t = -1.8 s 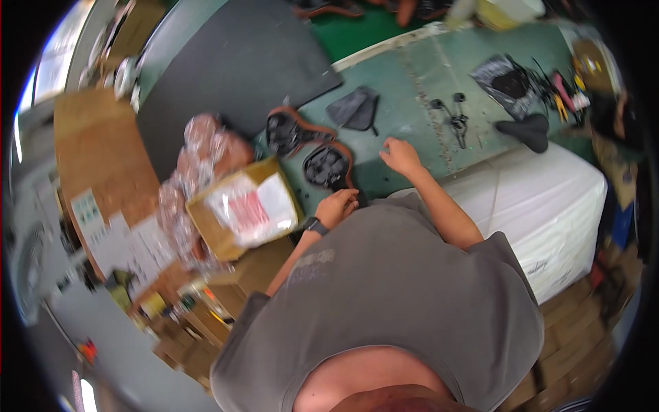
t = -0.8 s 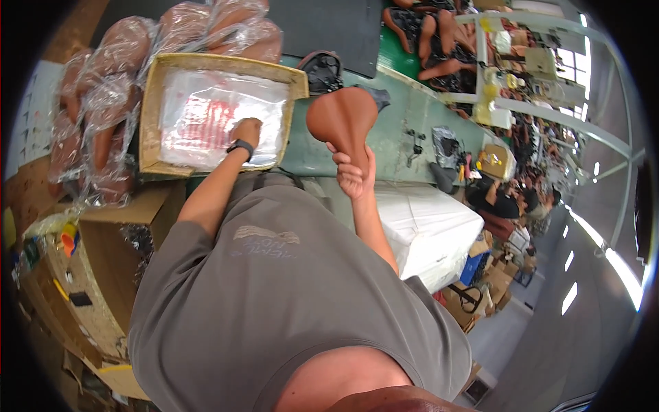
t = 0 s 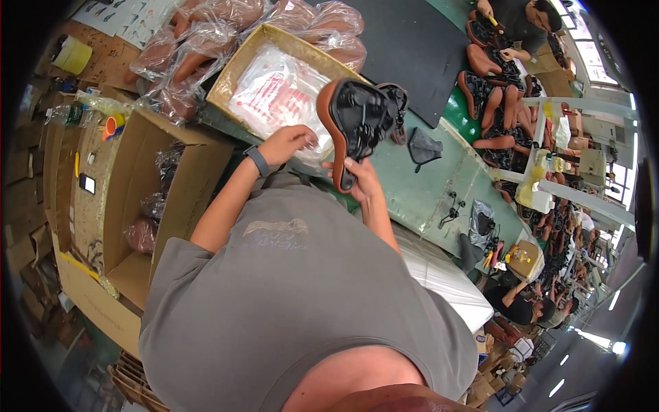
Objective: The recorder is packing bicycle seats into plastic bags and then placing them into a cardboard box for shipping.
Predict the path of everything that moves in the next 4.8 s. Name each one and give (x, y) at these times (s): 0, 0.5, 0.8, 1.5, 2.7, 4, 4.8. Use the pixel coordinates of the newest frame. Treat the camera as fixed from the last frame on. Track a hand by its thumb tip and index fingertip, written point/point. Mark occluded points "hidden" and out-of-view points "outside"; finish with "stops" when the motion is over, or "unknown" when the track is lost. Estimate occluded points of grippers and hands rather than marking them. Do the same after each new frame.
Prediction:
brown bicycle seat: (354, 122) (322, 115) (362, 62) (297, 16) (297, 16) (297, 16) (215, 47)
brown bicycle seat: (394, 108) (394, 108) (394, 108) (388, 123) (315, 91) (111, 103) (113, 254)
clear plastic bag: (312, 147) (300, 79) (354, 56) (293, 19) (293, 19) (293, 19) (216, 50)
clear plastic bag: hidden hidden hidden hidden (280, 122) (116, 109) (117, 256)
left hand: (311, 138)/(316, 143) (282, 63)/(289, 64) (304, 61)/(307, 56) (312, 93)/(311, 91) (270, 112)/(277, 109) (119, 159)/(122, 151) (136, 265)/(131, 263)
right hand: (345, 159)/(339, 146) (315, 143)/(334, 107) (320, 86)/(339, 70) (369, 139)/(391, 142) (325, 131)/(313, 125) (143, 141)/(144, 106) (200, 64)/(203, 65)

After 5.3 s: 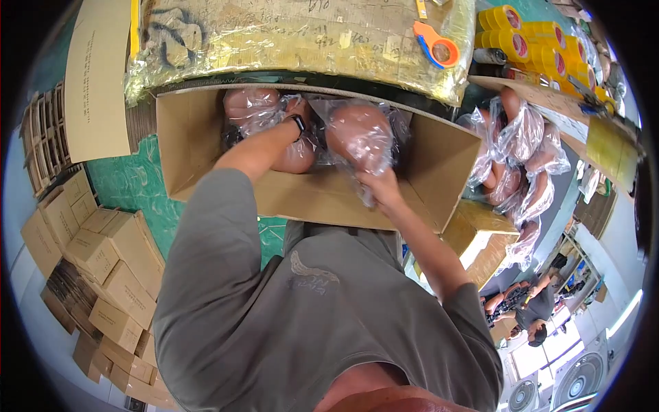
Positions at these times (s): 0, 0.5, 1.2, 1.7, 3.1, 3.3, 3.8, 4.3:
brown bicycle seat: (360, 135) (336, 117) (341, 111) stops
brown bicycle seat: (293, 150) (290, 138) (297, 136) stops
bagged brown bicycle seat: (520, 129) (520, 129) (521, 111) (407, 158) (383, 154) (383, 150) (376, 155) (372, 167)
bagged brown bicycle seat: (536, 189) (536, 189) (536, 189) (538, 194) (418, 131) (417, 129) (407, 126) (418, 140)
clear plastic bag: (361, 140) (335, 120) (342, 115) stops
clear plastic bag: (291, 150) (290, 139) (295, 132) stops
left hand: (301, 124)/(302, 120) (303, 134)/(273, 113) (449, 189)/(443, 169) (407, 198)/(404, 180) (381, 148)/(364, 130) (391, 143)/(369, 124) (379, 138)/(357, 125) (271, 116)/(251, 99)
right hand: (359, 175)/(363, 161) (329, 153)/(334, 146) (548, 146)/(563, 148) (553, 197)/(540, 174) (401, 156)/(422, 148) (399, 152)/(412, 143) (394, 151)/(404, 142) (411, 211)/(430, 193)

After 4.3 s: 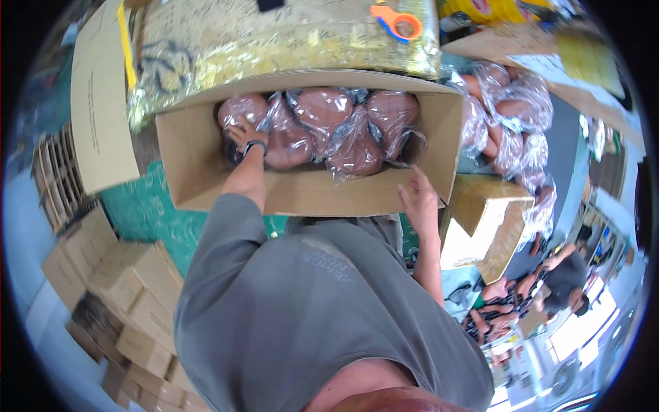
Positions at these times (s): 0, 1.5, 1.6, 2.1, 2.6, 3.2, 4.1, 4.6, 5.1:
bagged brown bicycle seat: (472, 126) (472, 126) (472, 126) (472, 126) (472, 126) (472, 126) (426, 134) (291, 143) (223, 158)
bagged brown bicycle seat: (538, 107) (538, 107) (538, 107) (538, 107) (538, 107) (538, 107) (538, 107) (531, 112) (321, 133)
white foam sheet: hidden (335, 366) (332, 372) (332, 374) (348, 374) (351, 145) (380, 131) stops
left hand: (261, 128)/(239, 115) (364, 281)/(377, 282) (361, 266)/(375, 266) (367, 290)/(378, 292) (367, 298)/(380, 296) (242, 118)/(240, 105) (439, 206)/(424, 169) (319, 207)/(345, 180) (205, 140)/(210, 136)
right hand: (403, 187)/(418, 166) (315, 363)/(315, 363) (314, 365)/(312, 365) (314, 360)/(314, 369) (338, 372)/(334, 379) (423, 167)/(447, 147) (511, 175)/(500, 141) (515, 113)/(531, 119) (338, 170)/(335, 164)

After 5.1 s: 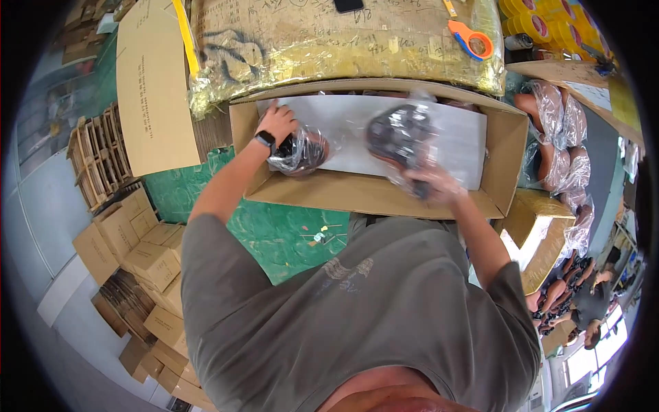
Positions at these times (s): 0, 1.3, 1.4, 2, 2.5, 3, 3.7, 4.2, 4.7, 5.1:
bagged brown bicycle seat: (299, 149) (303, 134) (303, 134) (303, 134) (303, 134) (303, 134) (303, 134) (303, 134) (303, 134) hidden
bagged brown bicycle seat: (404, 139) (339, 130) stops
bagged brown bicycle seat: (541, 108) (536, 132) (530, 149) (401, 153) (382, 157) (389, 154) stops
bagged brown bicycle seat: (554, 165) (554, 165) (554, 165) (569, 160) (436, 124) (430, 133) stops
bagged brown bicycle seat: hidden (575, 122) (575, 122) (575, 122) (575, 122) (581, 129) (527, 171) (476, 158) (452, 158) (452, 158)
left hand: (284, 131)/(288, 127) (518, 166)/(515, 148) (509, 187)/(521, 176) (375, 158)/(383, 141) (380, 128)/(392, 119) (416, 196)/(408, 171) (432, 194)/(430, 174) (322, 158)/(306, 140) (285, 126)/(264, 123) (313, 181)/(299, 148)
right hand: (416, 176)/(411, 169) (553, 186)/(543, 169) (550, 183)/(557, 166) (573, 211)/(578, 198) (434, 158)/(450, 144) (565, 117)/(582, 117) (566, 180)/(569, 156) (492, 138)/(491, 133) (478, 133)/(497, 125) (457, 180)/(471, 152)

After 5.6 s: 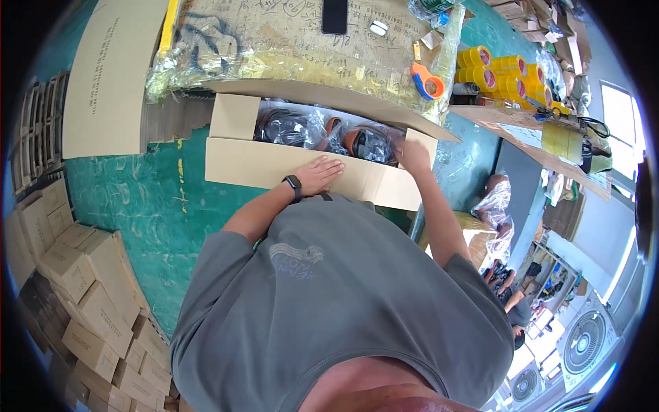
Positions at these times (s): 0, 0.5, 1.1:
long cardboard shipping box: (321, 146) (324, 151) (338, 161)
left hand: (327, 185)/(342, 169) (318, 171)/(331, 162) (320, 164)/(338, 117)
right hand: (386, 149)/(407, 122) (342, 168)/(347, 141) (427, 98)/(428, 98)

